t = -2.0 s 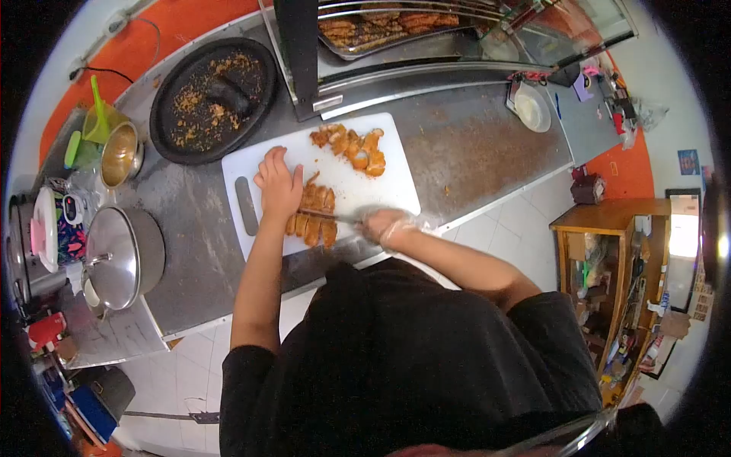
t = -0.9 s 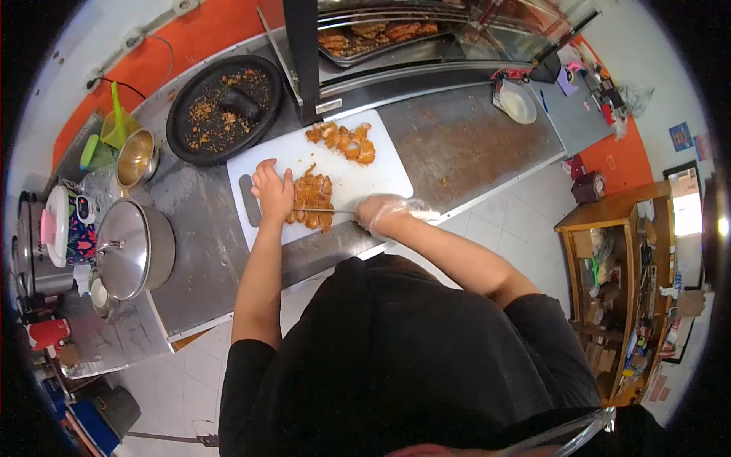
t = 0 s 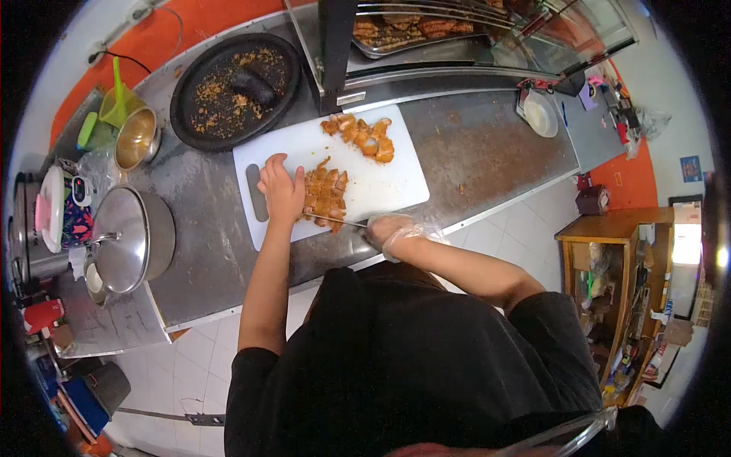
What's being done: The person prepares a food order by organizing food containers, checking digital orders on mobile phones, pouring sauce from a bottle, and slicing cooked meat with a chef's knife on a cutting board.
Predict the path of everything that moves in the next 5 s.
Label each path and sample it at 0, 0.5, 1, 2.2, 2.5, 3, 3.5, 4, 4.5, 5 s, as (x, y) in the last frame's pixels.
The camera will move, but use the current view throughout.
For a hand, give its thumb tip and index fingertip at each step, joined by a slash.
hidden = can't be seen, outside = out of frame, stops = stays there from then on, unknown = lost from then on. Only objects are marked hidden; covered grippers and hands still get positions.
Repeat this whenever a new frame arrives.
chef's knife with white handle: (354, 224) (348, 207) (375, 190) (379, 199) (382, 186) (374, 189) (338, 180) (358, 179) (408, 185) (408, 185)
chopped fried chicken portion: (324, 195) (324, 195) (324, 195) (324, 195) (324, 195) (324, 195) (313, 175) (296, 147) (287, 151) (287, 151)
left hand: (299, 170)/(283, 156) (290, 172)/(274, 159) (306, 225)/(273, 210) (346, 232)/(298, 209) (342, 235)/(292, 214) (343, 235)/(289, 216) (339, 192)/(292, 170) (309, 166)/(284, 131) (279, 186)/(248, 174) (254, 221)/(234, 212)
right hand: (374, 235)/(375, 234) (364, 222)/(373, 218) (407, 211)/(417, 215) (414, 218)/(423, 222) (411, 208)/(419, 211) (409, 211)/(417, 212) (361, 198)/(369, 198) (390, 193)/(400, 197) (491, 44)/(495, 35) unknown

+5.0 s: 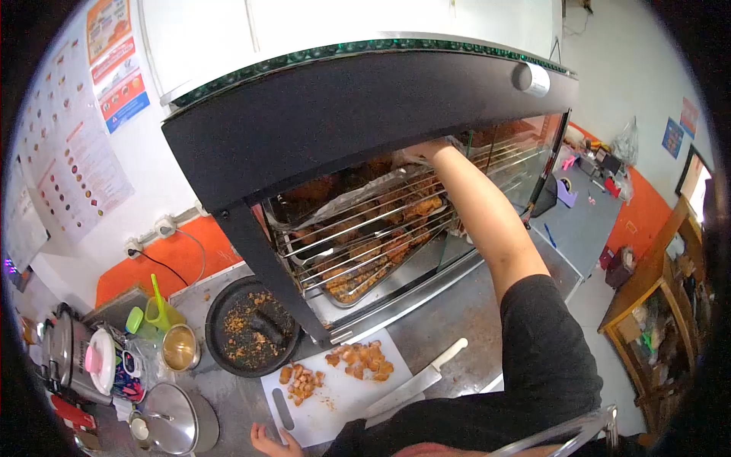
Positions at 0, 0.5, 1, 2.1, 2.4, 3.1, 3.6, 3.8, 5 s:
chef's knife with white handle: (416, 385) (416, 385) (416, 385) (416, 385) (420, 387) (396, 394) (380, 399) stops
breaded fried chicken fillet: hidden hidden hidden (343, 419) (343, 419) (344, 417) (348, 413) (348, 413) (356, 408)
left hand: (279, 432)/(262, 426) (279, 425)/(264, 423) (278, 432)/(264, 426) (332, 444)/(319, 437) (330, 437)/(317, 429) (336, 430)/(321, 417) (323, 385)/(308, 376) (324, 388)/(306, 377) (353, 412)/(338, 401)

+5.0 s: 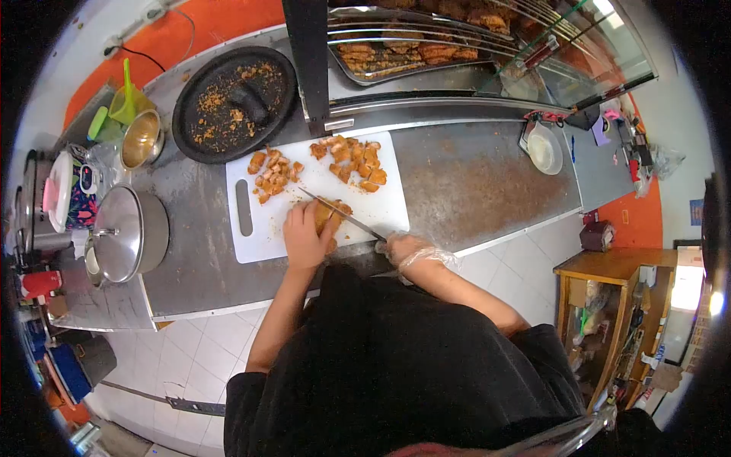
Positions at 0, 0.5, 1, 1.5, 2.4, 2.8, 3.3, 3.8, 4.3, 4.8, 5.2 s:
chef's knife with white handle: (356, 222) (361, 222) (355, 229) (348, 230) (335, 244) (321, 238) (315, 230) (318, 239) (429, 194) stops
breaded fried chicken fillet: (331, 219) (327, 221) (327, 221) (327, 221) (327, 221) (327, 221) (321, 205) (324, 204) (324, 204) (314, 218) (313, 217)
left hand: (328, 223)/(315, 204) (315, 225)/(311, 192) (310, 236)/(305, 200) (299, 242)/(291, 206) (292, 254)/(283, 218) (302, 257)/(287, 237) (286, 247)/(276, 225) (285, 245)/(278, 211) (241, 308)/(219, 300) (311, 380)/(297, 380) (326, 362)/(317, 361)
right hand: (391, 246)/(395, 246) (387, 238)/(389, 239) (373, 246)/(380, 247) (360, 246)/(372, 246) (348, 260)/(362, 259) (340, 255)/(355, 253) (332, 250)/(348, 244) (330, 258)/(349, 256) (442, 209)/(452, 209) (332, 225)/(322, 197) (353, 197)/(345, 172)

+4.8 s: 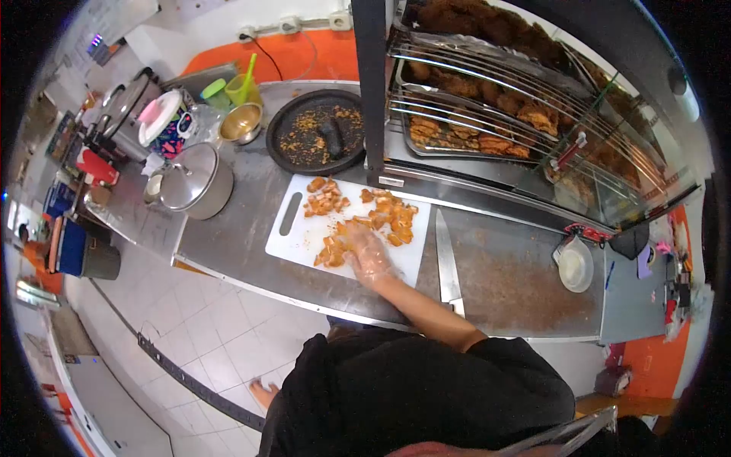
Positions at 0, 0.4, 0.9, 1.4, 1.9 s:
sliding glass display case door: (594, 160) (594, 160) (598, 159) (502, 116) (402, 91)
left hand: (269, 384)/(257, 377) (291, 377)/(285, 373) (279, 332)/(277, 331) (246, 293)/(254, 290) (203, 378)/(203, 378)
right hand: (349, 255)/(351, 230) (373, 237)/(374, 214) (559, 156)/(567, 150) (449, 129)/(448, 109) (299, 112)/(326, 98)

